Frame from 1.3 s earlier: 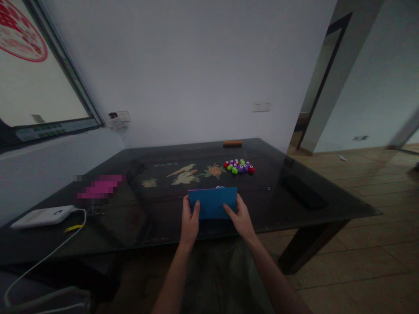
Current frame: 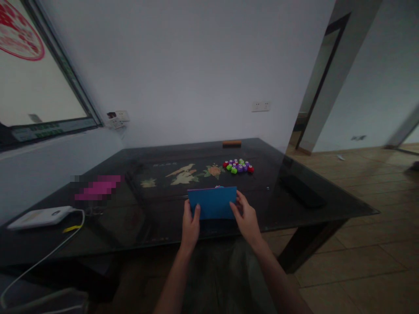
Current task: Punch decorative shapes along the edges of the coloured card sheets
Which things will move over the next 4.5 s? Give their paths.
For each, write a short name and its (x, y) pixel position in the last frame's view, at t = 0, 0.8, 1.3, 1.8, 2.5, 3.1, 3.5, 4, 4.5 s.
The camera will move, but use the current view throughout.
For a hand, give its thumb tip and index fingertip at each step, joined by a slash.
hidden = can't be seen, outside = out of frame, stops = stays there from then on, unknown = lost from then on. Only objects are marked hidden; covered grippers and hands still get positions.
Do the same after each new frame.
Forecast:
blue card sheet: (213, 203) (212, 202) (212, 203) (201, 196) (195, 202) stops
bunch of colourful craft punches: (238, 167) (238, 167) (238, 167) (238, 167) (238, 167) (238, 167) (238, 167) (237, 165) (226, 168)
left hand: (198, 203)/(197, 199) (197, 206)/(197, 202) (197, 210)/(198, 210) (186, 207)/(187, 207) (179, 206)/(179, 202) (188, 187)/(191, 182) (224, 170)/(226, 169) (238, 162)/(239, 160) (226, 165)/(227, 162)
right hand: (232, 203)/(234, 189) (235, 208)/(232, 202) (235, 211)/(232, 206) (225, 208)/(223, 192) (212, 209)/(209, 206) (234, 168)/(233, 167) (245, 162)/(247, 159) (240, 161)/(239, 158) (228, 164)/(228, 160)

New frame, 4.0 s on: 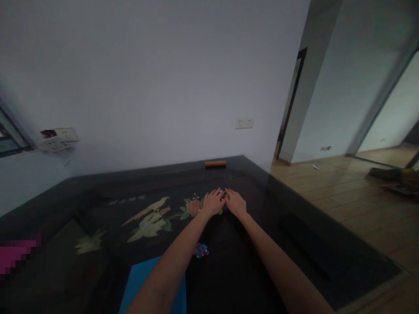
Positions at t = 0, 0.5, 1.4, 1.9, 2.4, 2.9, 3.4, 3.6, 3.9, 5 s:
bunch of colourful craft punches: (223, 202) (209, 209) (166, 231) (164, 230) (162, 233) stops
left hand: (224, 198)/(225, 193) (209, 203)/(210, 197) (164, 222)/(169, 214) (148, 235)/(154, 226) (138, 260)/(144, 254) (143, 264)/(149, 257) (142, 267)/(149, 257) (141, 267)/(149, 257) (142, 265)/(149, 257) (125, 257)/(119, 267)
right hand: (226, 196)/(225, 189) (211, 201)/(211, 193) (167, 221)/(169, 210) (176, 220)/(173, 218) (175, 252)/(174, 247) (171, 260)/(171, 251) (170, 263)/(170, 253) (170, 263)/(170, 253) (169, 264)/(169, 255) (238, 232)/(244, 239)

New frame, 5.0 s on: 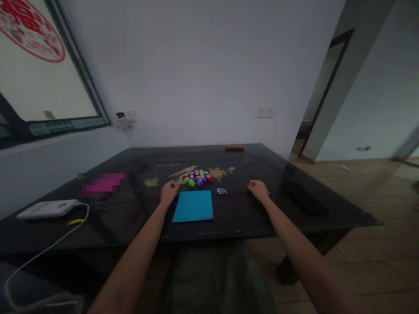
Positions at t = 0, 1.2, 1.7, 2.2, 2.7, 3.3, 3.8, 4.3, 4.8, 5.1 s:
right hand: (249, 186)/(252, 189) (219, 207)/(213, 198) (227, 193)/(221, 189) (234, 197)/(229, 195) (234, 199)/(230, 196) (250, 193)/(246, 191) (255, 192)/(251, 192) stops

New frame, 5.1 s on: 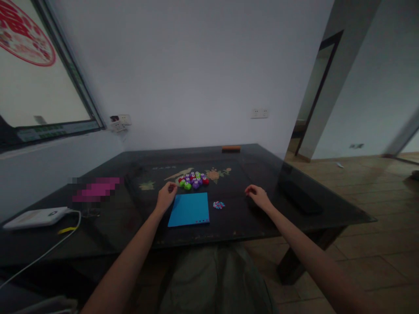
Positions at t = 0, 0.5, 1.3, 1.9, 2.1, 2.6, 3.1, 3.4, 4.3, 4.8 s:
left hand: (177, 187)/(176, 187) (174, 190)/(176, 189) (178, 189)/(180, 188) (188, 199)/(187, 191) (188, 201)/(187, 193) (188, 201)/(188, 192) (186, 198)/(187, 191) (184, 195)/(183, 192) (180, 192)/(179, 190) (180, 192)/(180, 191)
right hand: (251, 194)/(246, 193) (249, 192)/(244, 190) (240, 188)/(236, 188) (240, 188)/(235, 189) (240, 188)/(235, 189) (240, 189)/(236, 189) (240, 189)/(236, 189) (240, 189)/(236, 189) (234, 185)/(230, 185) (204, 179)/(203, 178)

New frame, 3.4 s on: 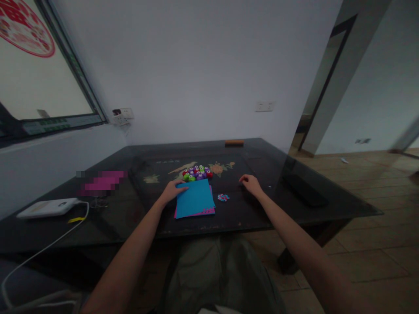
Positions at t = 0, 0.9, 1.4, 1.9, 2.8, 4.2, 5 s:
blue card sheet: (194, 197) (193, 197) (192, 196) (191, 196) hidden (216, 173) (215, 173)
right hand: (245, 182)/(240, 183) (239, 178)/(234, 178) (208, 172)/(207, 171) (204, 176)/(205, 172) (230, 176)/(233, 172) stops

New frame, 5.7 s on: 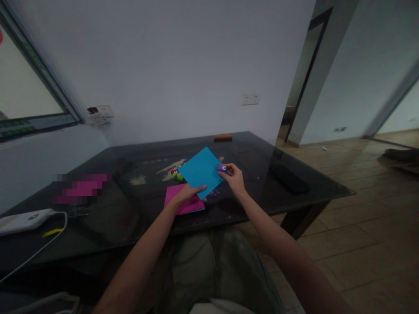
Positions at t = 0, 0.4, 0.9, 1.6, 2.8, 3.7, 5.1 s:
blue card sheet: (202, 172) (202, 170) (201, 169) (190, 160) (195, 162) stops
purple craft punch: (222, 168) (222, 168) (225, 166) (213, 173) stops
left hand: (206, 186)/(207, 181) (205, 187)/(206, 183) (205, 183)/(205, 188) (198, 176)/(194, 170) (201, 179)/(196, 168) (202, 180)/(200, 171) (203, 181)/(201, 172)
right hand: (219, 173)/(222, 167) (219, 173)/(223, 167) (221, 171)/(225, 166) (212, 173)/(213, 170) (211, 176)/(215, 172) stops

